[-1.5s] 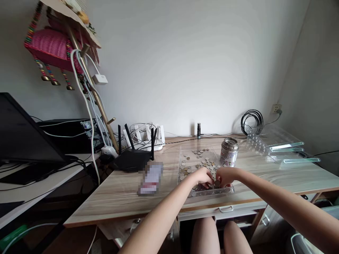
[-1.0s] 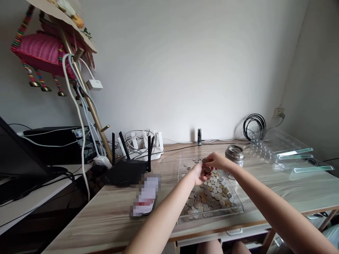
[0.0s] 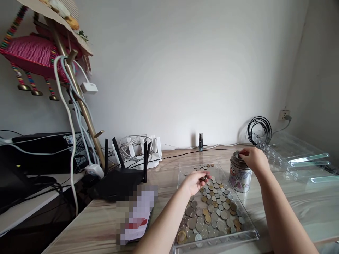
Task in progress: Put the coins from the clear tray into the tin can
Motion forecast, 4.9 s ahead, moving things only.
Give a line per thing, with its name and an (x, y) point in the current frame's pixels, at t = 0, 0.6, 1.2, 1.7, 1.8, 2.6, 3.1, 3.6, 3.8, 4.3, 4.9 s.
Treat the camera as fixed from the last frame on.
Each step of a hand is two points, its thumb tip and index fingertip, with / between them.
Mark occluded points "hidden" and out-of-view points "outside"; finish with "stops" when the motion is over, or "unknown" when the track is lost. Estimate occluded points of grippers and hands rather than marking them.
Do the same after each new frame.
left hand: (206, 175)/(209, 174) (207, 173)/(210, 175) (198, 175)/(200, 170) (206, 172)/(207, 173) (206, 171)/(208, 173) (208, 174)/(209, 176) (207, 175)/(208, 174) (206, 182)/(210, 176) (208, 180)/(210, 177) (206, 173)/(208, 171) (209, 182)/(210, 176)
right hand: (242, 155)/(241, 155) (223, 157)/(221, 155) (241, 151)/(240, 152) (217, 160)/(216, 162) (206, 171)/(207, 172) (242, 155)/(241, 155) (207, 173)/(207, 170) (241, 150)/(240, 151) (241, 154)/(241, 154) (204, 173)/(203, 175) (243, 155)/(242, 155)

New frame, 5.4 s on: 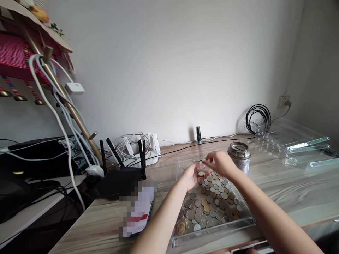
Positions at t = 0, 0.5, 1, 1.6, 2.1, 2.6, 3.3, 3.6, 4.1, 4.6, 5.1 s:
left hand: (199, 162)/(205, 166) (201, 164)/(207, 167) (202, 166)/(207, 167) (202, 166)/(207, 167) (202, 165)/(206, 166) (202, 166)/(206, 166) (202, 166)/(206, 166) (202, 166)/(206, 166) (193, 158)/(202, 161) (195, 158)/(205, 163) (199, 167)/(198, 163)
right hand: (205, 161)/(208, 162) (206, 160)/(206, 161) (238, 145)/(239, 147) (238, 142)/(238, 142) (238, 149)/(238, 148) (239, 149)/(237, 147) (238, 148)/(238, 147) (236, 147)/(235, 146) (212, 157)/(210, 158) (233, 141)/(233, 142) (204, 165)/(202, 161)

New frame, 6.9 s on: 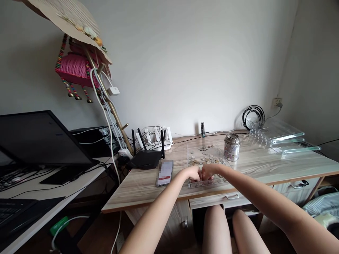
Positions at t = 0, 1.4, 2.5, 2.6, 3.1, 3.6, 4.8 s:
handful of coins: hidden (196, 165) (201, 151) (200, 150) (200, 152) (198, 152) (202, 151)
left hand: (200, 183)/(202, 180) (198, 160)/(199, 160) (204, 147)/(205, 150) (203, 147)/(203, 149) (204, 147)/(204, 151) (202, 145)/(202, 150) (203, 149)/(205, 147)
right hand: (206, 182)/(204, 181) (214, 179)/(209, 179) (204, 144)/(204, 145) (209, 137)/(208, 137) (230, 135)/(231, 136) (200, 148)/(201, 150) (205, 147)/(205, 148)

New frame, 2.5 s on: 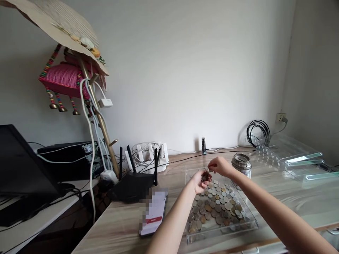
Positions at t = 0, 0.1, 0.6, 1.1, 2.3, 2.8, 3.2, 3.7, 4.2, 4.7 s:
left hand: (209, 172)/(210, 176) (207, 171)/(207, 175) (208, 171)/(208, 177) (206, 168)/(206, 175) (208, 174)/(210, 171) (207, 179)/(208, 176) (208, 175)/(209, 175) (210, 174)/(211, 176) (209, 173)/(209, 177) (207, 169)/(211, 173)
right hand: (210, 168)/(209, 170) (216, 159)/(214, 159) (239, 155)/(241, 157) (205, 173)/(205, 175) (210, 172)/(210, 172) (239, 151)/(238, 150) (232, 154)/(231, 151) (221, 161)/(219, 162) (239, 154)/(238, 153) (211, 168)/(209, 169)

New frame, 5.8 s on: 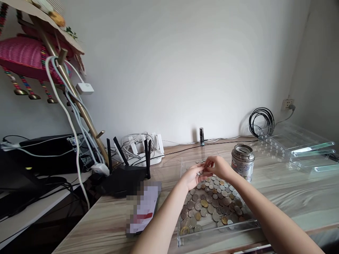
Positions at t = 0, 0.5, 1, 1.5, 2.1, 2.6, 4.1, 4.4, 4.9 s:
left hand: (205, 167)/(208, 165) (205, 174)/(209, 169) (206, 168)/(208, 161) (202, 172)/(206, 167) (202, 165)/(206, 165) (202, 164)/(207, 166) (200, 163)/(208, 167) (199, 162)/(206, 165) (199, 158)/(209, 163)
right hand: (207, 168)/(205, 167) (243, 146)/(243, 147) (205, 170)/(205, 170) (242, 146)/(241, 147) (205, 170)/(204, 168) (242, 144)/(240, 143) (242, 147)/(241, 146) (224, 149)/(221, 148) (214, 158)/(210, 157)

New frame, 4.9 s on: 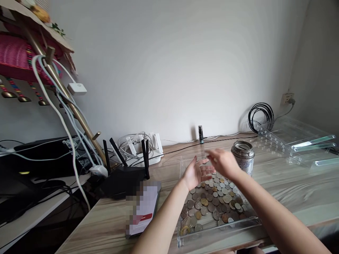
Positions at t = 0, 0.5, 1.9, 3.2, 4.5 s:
handful of coins: hidden hidden hidden (225, 212) (206, 192)
left hand: (198, 157)/(209, 162) (196, 161)/(198, 161) (216, 224)/(216, 214) (225, 224)/(228, 217) (206, 186)/(207, 184)
right hand: (213, 157)/(209, 155) (239, 140)/(238, 138) (230, 218)/(222, 212) (237, 219)/(232, 209) (251, 217)/(246, 218)

